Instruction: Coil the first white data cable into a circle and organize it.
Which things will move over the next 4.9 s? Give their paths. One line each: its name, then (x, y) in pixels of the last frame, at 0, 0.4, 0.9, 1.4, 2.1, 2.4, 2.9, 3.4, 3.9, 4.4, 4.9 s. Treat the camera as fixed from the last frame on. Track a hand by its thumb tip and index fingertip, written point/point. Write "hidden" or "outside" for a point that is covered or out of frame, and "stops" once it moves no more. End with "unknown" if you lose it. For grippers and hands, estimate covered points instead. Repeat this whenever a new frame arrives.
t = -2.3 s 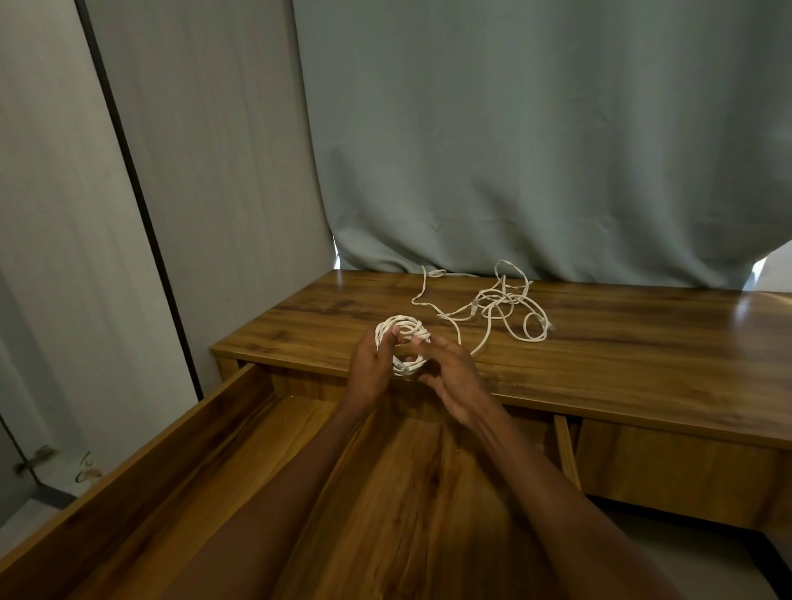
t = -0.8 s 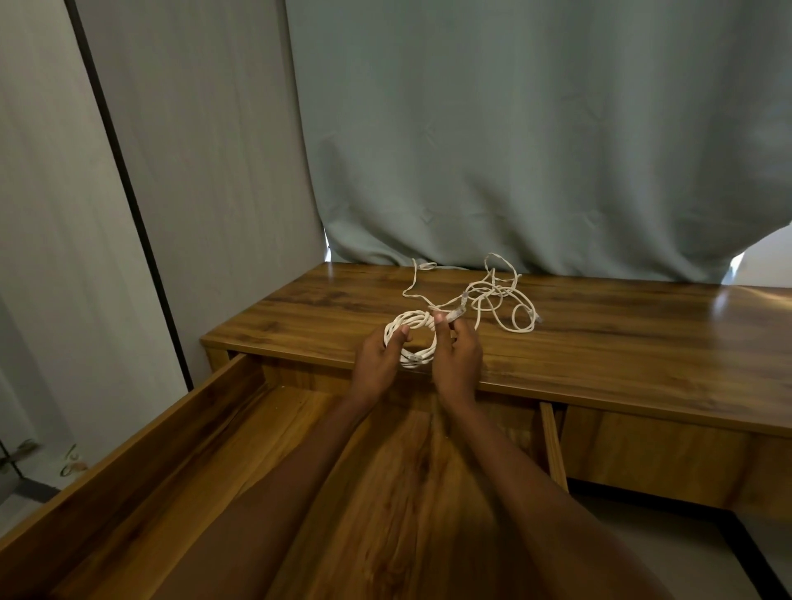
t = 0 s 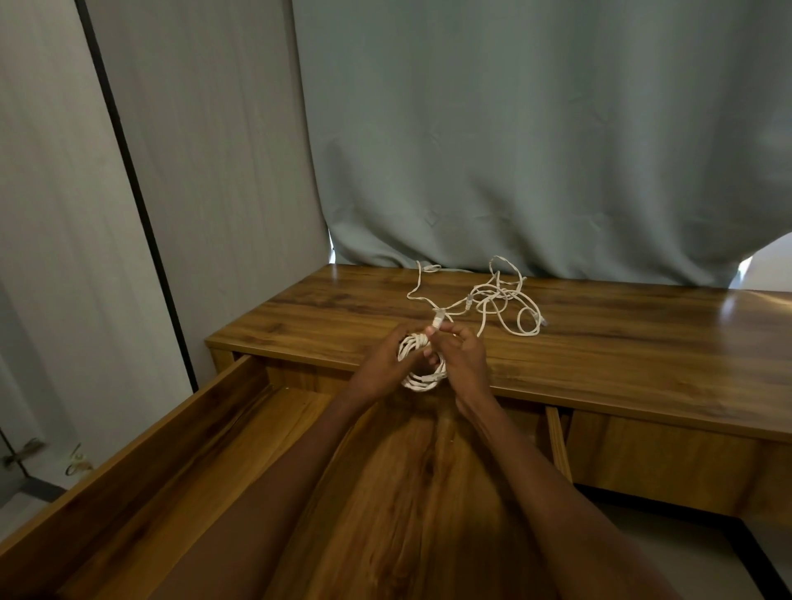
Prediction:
white data cable: (422, 361) (416, 373) (410, 371) (414, 364) (424, 357) (419, 351) (403, 345) (401, 344) (396, 351) (397, 348) (375, 333)
left hand: (427, 352)/(425, 330) (414, 357)/(409, 342) (409, 356)/(410, 330) (410, 346)/(402, 328) (414, 334)/(424, 347) (410, 336)/(413, 339) (390, 336)/(398, 326) (392, 330)/(389, 324) (392, 341)/(390, 340) (389, 341)/(394, 339) (343, 315)/(346, 310)
right hand: (430, 330)/(435, 328) (423, 338)/(421, 346) (417, 343)/(413, 343) (423, 348)/(418, 328) (427, 334)/(423, 325) (408, 354)/(423, 319) (404, 341)/(410, 331) (402, 341)/(406, 331) (408, 336)/(401, 329) (395, 358)/(403, 331) (367, 343)/(388, 329)

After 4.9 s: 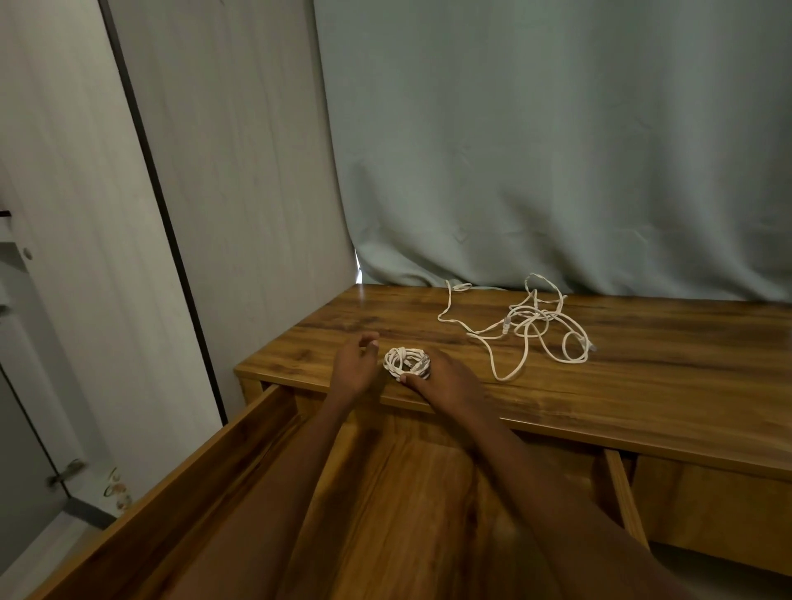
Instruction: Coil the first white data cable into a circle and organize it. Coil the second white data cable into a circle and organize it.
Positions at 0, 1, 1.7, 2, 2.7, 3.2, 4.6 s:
white data cable: (406, 364) (390, 359) stops
white data cable: (542, 334) (542, 334) (542, 334) (547, 342) (579, 354) (551, 337) (486, 354)
left hand: (372, 343)/(374, 337) (381, 363)/(386, 359) (472, 358)/(484, 349) (463, 360)/(481, 343) (546, 372)/(540, 377) (505, 328)/(500, 359) (421, 282)/(403, 263)
right hand: (398, 374)/(419, 357) (436, 377)/(437, 357) (544, 365)/(530, 337) (530, 373)/(524, 372) (611, 369)/(608, 350) (572, 336)/(580, 345) (499, 378)/(504, 384)

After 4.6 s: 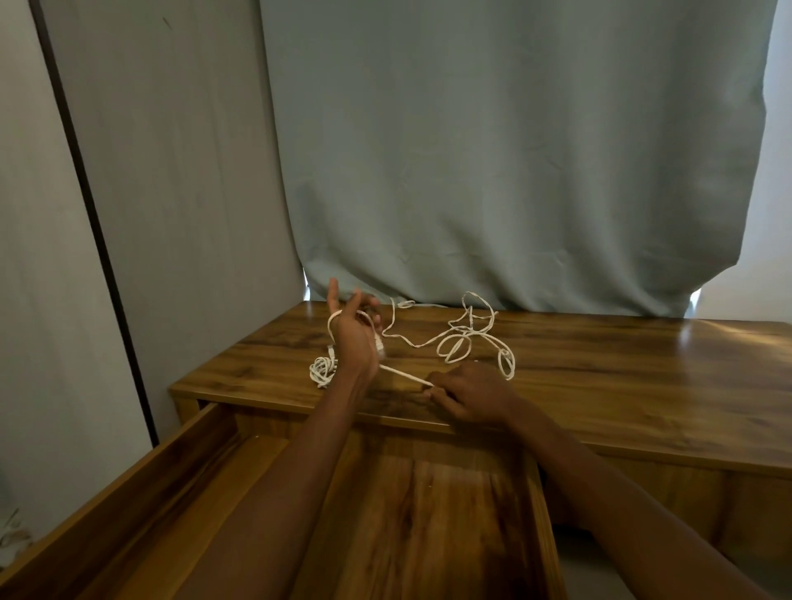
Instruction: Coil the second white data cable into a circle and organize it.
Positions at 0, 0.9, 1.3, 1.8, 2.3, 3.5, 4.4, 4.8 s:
white data cable: (418, 364) (430, 357) (395, 365) (443, 381) (425, 365) (404, 358) (417, 376) (404, 361)
left hand: (361, 297)/(344, 280) (402, 299)/(419, 321) (381, 303)/(403, 328) (462, 356)/(434, 406) (401, 287)/(428, 278) (413, 323)/(421, 305) (408, 380)/(404, 390) (416, 363)/(426, 374)
right hand: (432, 386)/(436, 391) (424, 384)/(426, 368) (436, 381)/(435, 382) (461, 349)/(457, 341) (432, 357)/(428, 351) (429, 381)/(412, 349) (529, 314)/(520, 353) (499, 336)/(486, 345)

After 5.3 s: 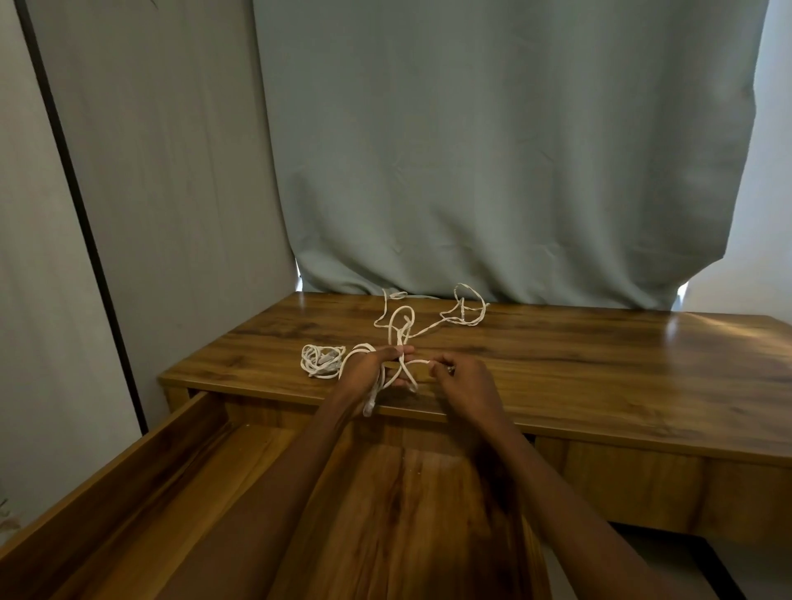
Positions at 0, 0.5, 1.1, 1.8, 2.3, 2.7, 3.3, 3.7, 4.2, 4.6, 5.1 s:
white data cable: (389, 355) (382, 351) (375, 347) (395, 353) (338, 355) (333, 358) (345, 355) (347, 357) (376, 362) (386, 353) (383, 354)
left hand: (402, 352)/(414, 353) (385, 341)/(400, 344) (401, 331)/(402, 341) (368, 378)/(369, 383) (301, 356)/(289, 376) (329, 354)/(323, 363) (353, 358)/(351, 353) (343, 359)/(344, 355) (374, 365)/(377, 357) (361, 331)/(366, 343) (362, 335)/(366, 349)
right hand: (431, 363)/(425, 360) (456, 360)/(449, 361) (416, 364)/(401, 377) (502, 308)/(490, 309) (511, 330)/(511, 344) (447, 352)/(449, 359) (358, 345)/(376, 337) (396, 332)/(392, 320) (415, 323)/(416, 321) (413, 348)/(402, 355) (417, 353)/(404, 352)

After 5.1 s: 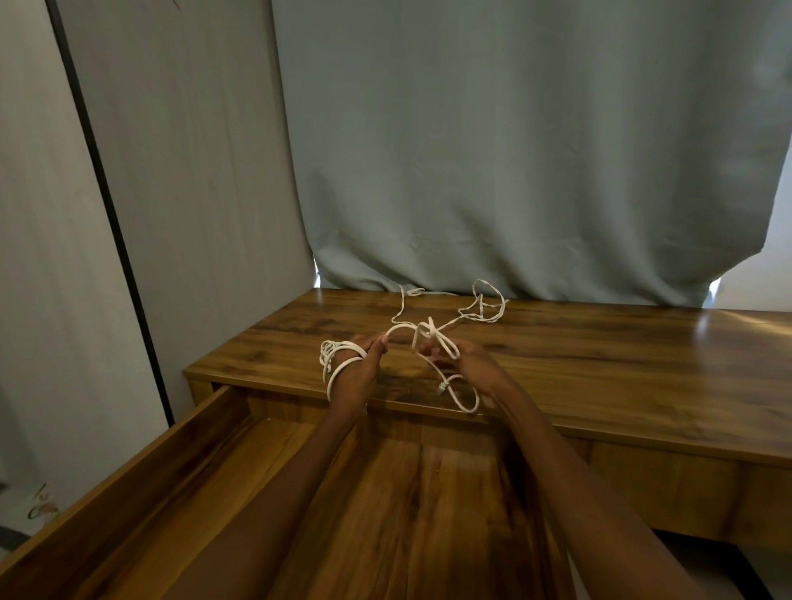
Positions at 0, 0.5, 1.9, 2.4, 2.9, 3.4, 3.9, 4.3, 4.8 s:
white data cable: (402, 350) (393, 350) (413, 355) (407, 360) (389, 373) (404, 392) (373, 357) (351, 344) (380, 386)
left hand: (381, 332)/(385, 345) (391, 339)/(392, 352) (413, 365)/(420, 368) (403, 365)/(407, 370) (388, 372)/(396, 385) (420, 396)/(395, 415) (353, 296)/(360, 313) (350, 299)/(369, 321) (413, 355)/(381, 402)
right hand: (436, 350)/(423, 349) (434, 323)/(421, 320) (483, 319)/(482, 301) (485, 326)/(486, 328) (416, 382)/(404, 371) (422, 351)/(404, 341) (376, 398)/(384, 398) (414, 366)/(412, 380) (426, 334)/(431, 335)

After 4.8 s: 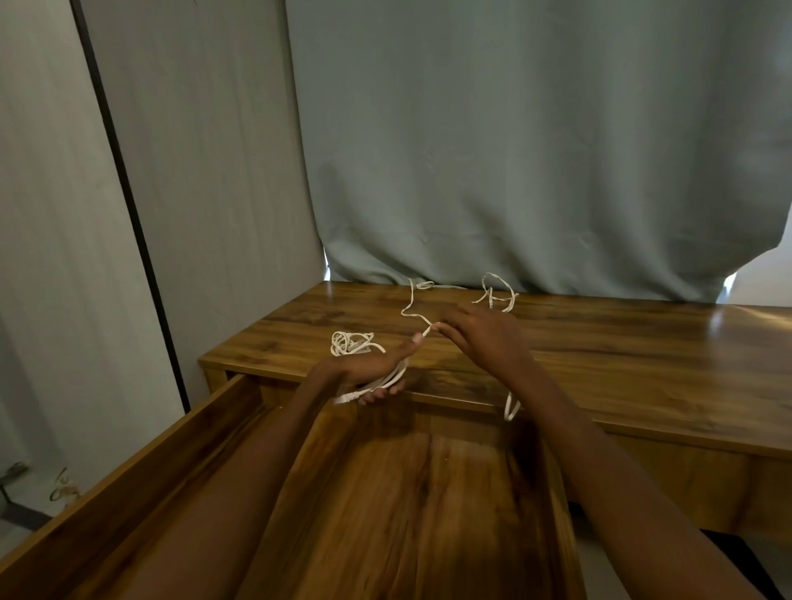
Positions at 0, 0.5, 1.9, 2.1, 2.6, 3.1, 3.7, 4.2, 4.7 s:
white data cable: (391, 375) (385, 345) (411, 376) (404, 374) (396, 367) (395, 371) (381, 373) (385, 365) (400, 377)
left hand: (424, 345)/(392, 390) (389, 305)/(365, 330) (432, 384)/(388, 384) (423, 380)/(376, 385) (412, 376)/(363, 383) (418, 403)/(411, 402) (402, 386)/(387, 380) (412, 385)/(404, 363) (406, 406)/(401, 397)
right hand: (436, 325)/(441, 326) (411, 363)/(400, 350) (442, 334)/(428, 325) (433, 344)/(420, 334) (407, 365)/(394, 329) (429, 350)/(412, 341) (422, 382)/(419, 353) (378, 375)/(385, 333) (398, 374)/(399, 360)

